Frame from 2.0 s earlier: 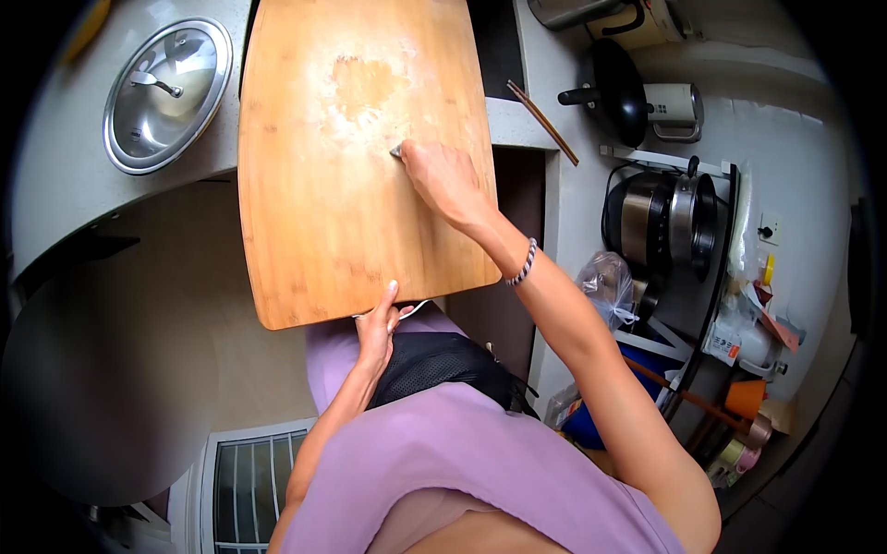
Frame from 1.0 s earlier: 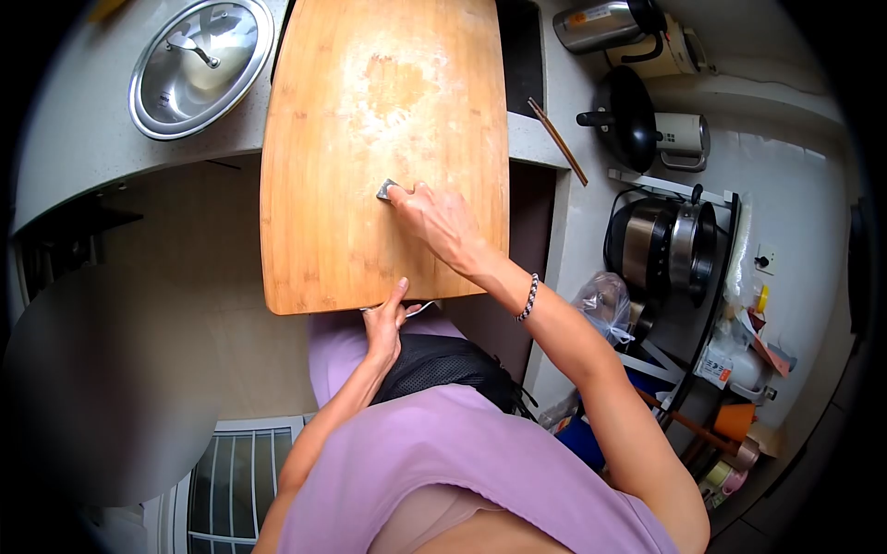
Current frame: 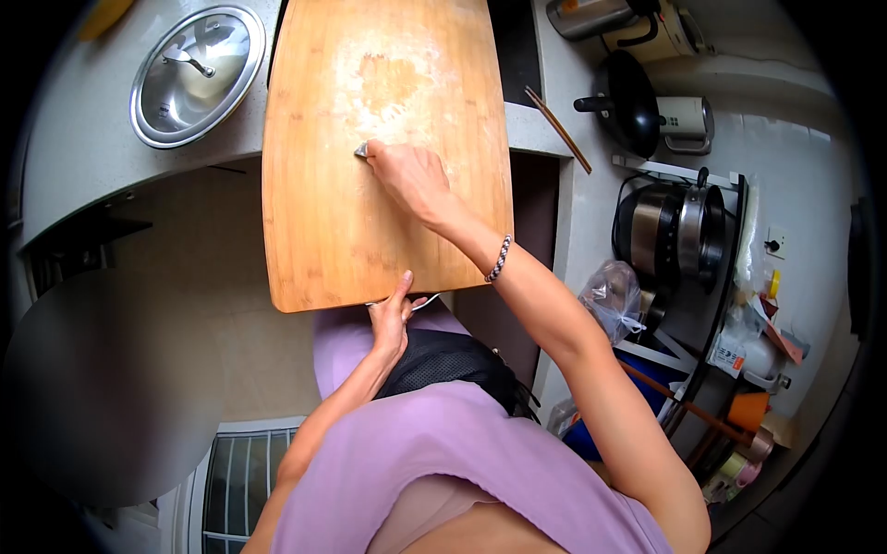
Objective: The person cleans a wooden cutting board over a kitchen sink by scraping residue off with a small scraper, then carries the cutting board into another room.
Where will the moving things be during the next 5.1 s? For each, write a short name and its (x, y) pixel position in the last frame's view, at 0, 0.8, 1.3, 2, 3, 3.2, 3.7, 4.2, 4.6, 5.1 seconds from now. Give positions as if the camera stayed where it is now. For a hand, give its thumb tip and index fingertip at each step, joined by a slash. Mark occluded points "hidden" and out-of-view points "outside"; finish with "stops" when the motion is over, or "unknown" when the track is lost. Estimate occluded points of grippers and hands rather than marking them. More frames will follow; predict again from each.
small metal scraper: (362, 151) (373, 181) (376, 179) (369, 129) (382, 157) (385, 172) (376, 147) (377, 172) (377, 167) (369, 174)
right hand: (381, 163)/(384, 160) (391, 195)/(391, 190) (396, 193)/(395, 190) (382, 142)/(385, 139) (393, 163)/(399, 164) (400, 183)/(405, 182) (393, 156)/(397, 159) (393, 177)/(398, 178) (399, 173)/(399, 172) (381, 180)/(389, 181)

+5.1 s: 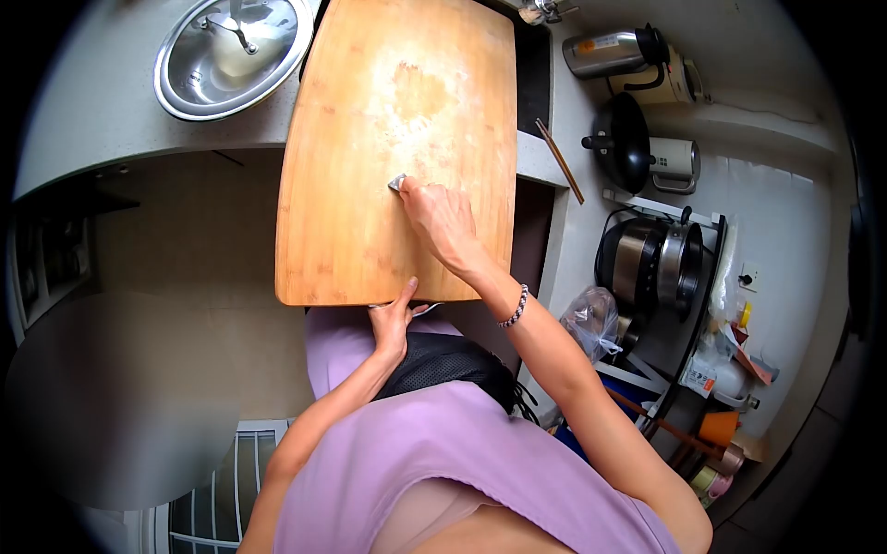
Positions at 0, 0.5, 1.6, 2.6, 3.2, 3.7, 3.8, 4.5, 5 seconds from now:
wooden cutting board: (402, 134) (402, 132) (577, 101) (582, 96) (560, 104) (519, 111) (511, 115) (423, 133) (406, 124)
small metal scraper: (396, 183) (390, 123) (561, 127) (388, 129) (467, 67) (480, 52) (484, 71) (427, 96) (424, 101)
left hand: (415, 282)/(409, 288) (412, 282)/(407, 287) (563, 252)/(564, 276) (673, 282)/(589, 237) (627, 293)/(555, 254) (517, 310)/(513, 305) (490, 308)/(507, 320) (403, 316)/(418, 326) (378, 316)/(388, 320)
right hand: (409, 191)/(414, 192) (404, 133)/(407, 132) (566, 143)/(563, 135) (443, 82)/(417, 69) (477, 80)/(468, 79) (494, 57)/(479, 66) (498, 80)/(486, 84) (440, 116)/(434, 94) (434, 120)/(431, 98)

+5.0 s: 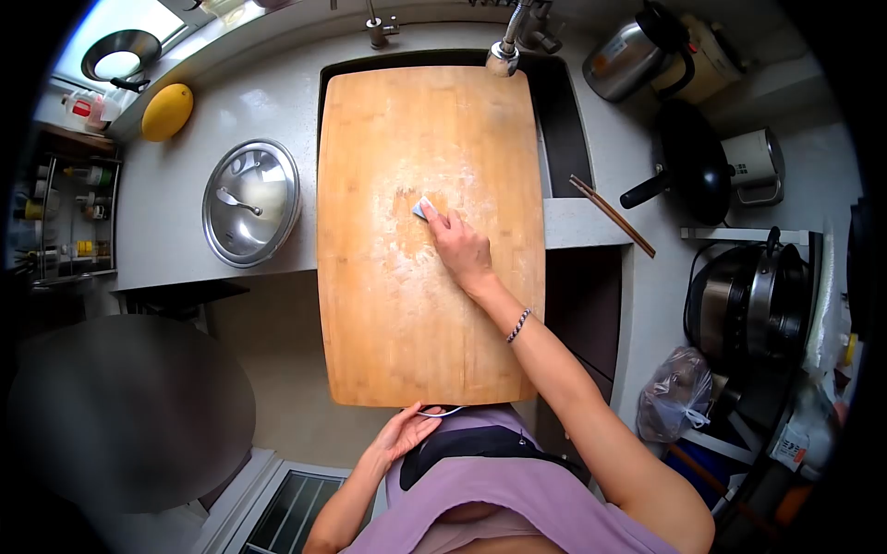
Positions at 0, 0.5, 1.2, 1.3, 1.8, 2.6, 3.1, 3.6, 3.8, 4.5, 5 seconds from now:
wooden cutting board: (430, 224) (425, 227) (395, 219) (393, 218) (390, 217) (393, 220) (397, 221) (393, 224) stops
small metal scraper: (421, 209) (405, 214) (371, 205) (371, 204) (369, 210) (369, 207) (366, 209) (373, 205) (378, 205) (380, 193) (380, 183)
left hand: (417, 406)/(428, 409) (338, 260)/(325, 235) (347, 236)/(335, 199) stops
right hand: (438, 224)/(426, 205) (423, 232)/(417, 217) (382, 223)/(383, 217) (383, 221)/(384, 215) (376, 224)/(378, 220) (381, 217)/(383, 214) (377, 219)/(379, 216) (383, 223)/(384, 221) (386, 225)/(388, 223) (384, 201)/(391, 199) (387, 194)/(393, 195)

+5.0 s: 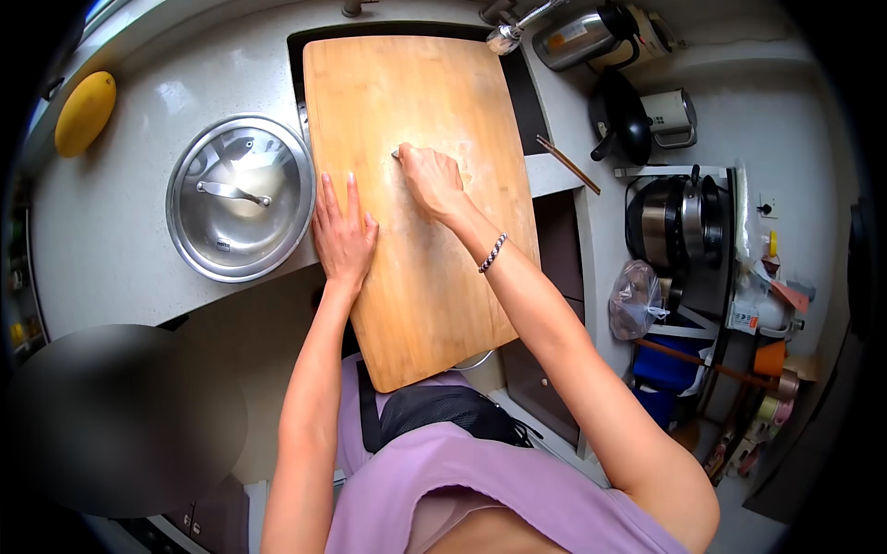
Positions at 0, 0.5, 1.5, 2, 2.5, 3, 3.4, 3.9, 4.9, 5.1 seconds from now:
wooden cutting board: (419, 194) (418, 194) (423, 193) (447, 200) (453, 202) (438, 185) hidden hidden (426, 178) (426, 176)
small metal scraper: (396, 154) (400, 156) (411, 145) (449, 159) (457, 176) (438, 164) (432, 166) (425, 162) (416, 156) (415, 154)
left hand: (365, 217)/(351, 179) (365, 215)/(351, 178) (365, 215)/(353, 177) (369, 214)/(362, 176) (396, 215)/(399, 181) (402, 217)/(411, 185) unknown
right hand: (409, 165)/(411, 165) (410, 161)/(414, 162) (420, 152)/(420, 151) (453, 169)/(458, 159) (461, 192)/(461, 186) (452, 177)/(448, 174) (445, 182)/(441, 178) (433, 179)/(430, 176) (425, 170)/(424, 168) (424, 171)/(422, 168)

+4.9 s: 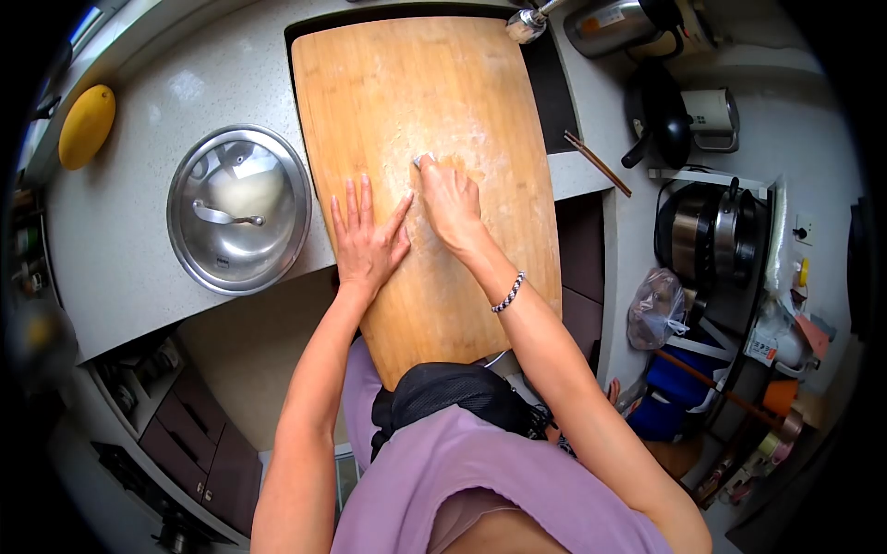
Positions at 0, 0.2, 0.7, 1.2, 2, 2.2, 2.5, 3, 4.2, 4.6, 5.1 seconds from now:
wooden cutting board: (432, 186) (432, 183) (431, 176) (434, 177) (450, 184) (448, 180) (448, 180) (448, 180) (446, 181) (446, 185) (450, 188)
small metal scraper: (421, 161) (421, 158) (426, 154) (452, 123) (450, 169) (447, 151) (447, 156) (439, 161) (436, 152) (436, 115) (458, 174)
right hand: (431, 177)/(430, 174) (430, 177)/(429, 174) (429, 172)/(428, 169) (455, 135)/(455, 130) (461, 178)/(458, 176) (459, 173)/(458, 170) (458, 175)/(457, 172) (451, 177)/(449, 176) (441, 169)/(440, 164) (449, 134)/(449, 123) (475, 189)/(473, 188)

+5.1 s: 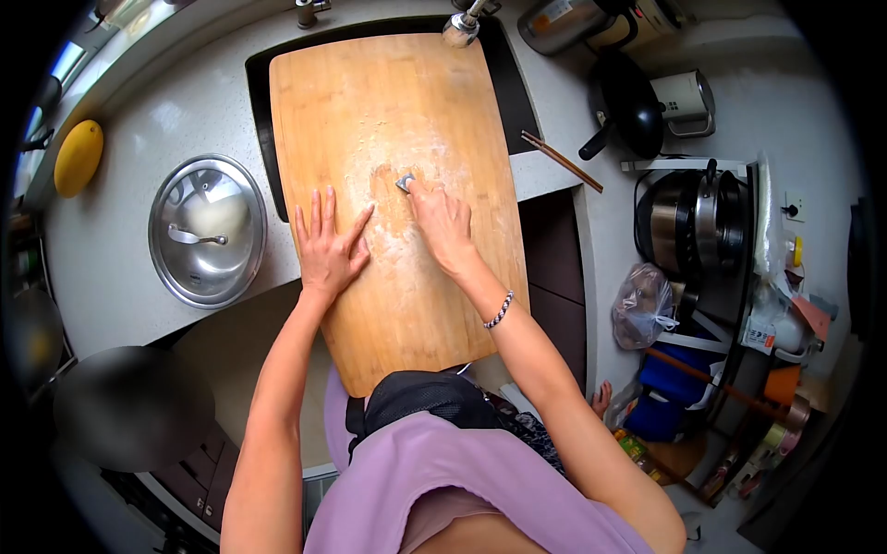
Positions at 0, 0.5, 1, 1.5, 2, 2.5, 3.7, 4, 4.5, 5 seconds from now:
small metal scraper: (405, 183) (400, 173) (396, 178) (395, 169) (399, 175) (393, 174) (410, 180) (432, 185) (427, 165) (417, 159)
right hand: (422, 196)/(421, 195) (413, 192)/(410, 188) (411, 192)/(409, 190) (408, 183)/(406, 181) (409, 183)/(407, 182) (407, 180)/(404, 178) (429, 193)/(432, 180) (451, 198)/(450, 184) (445, 171)/(442, 167) (439, 162)/(437, 160)

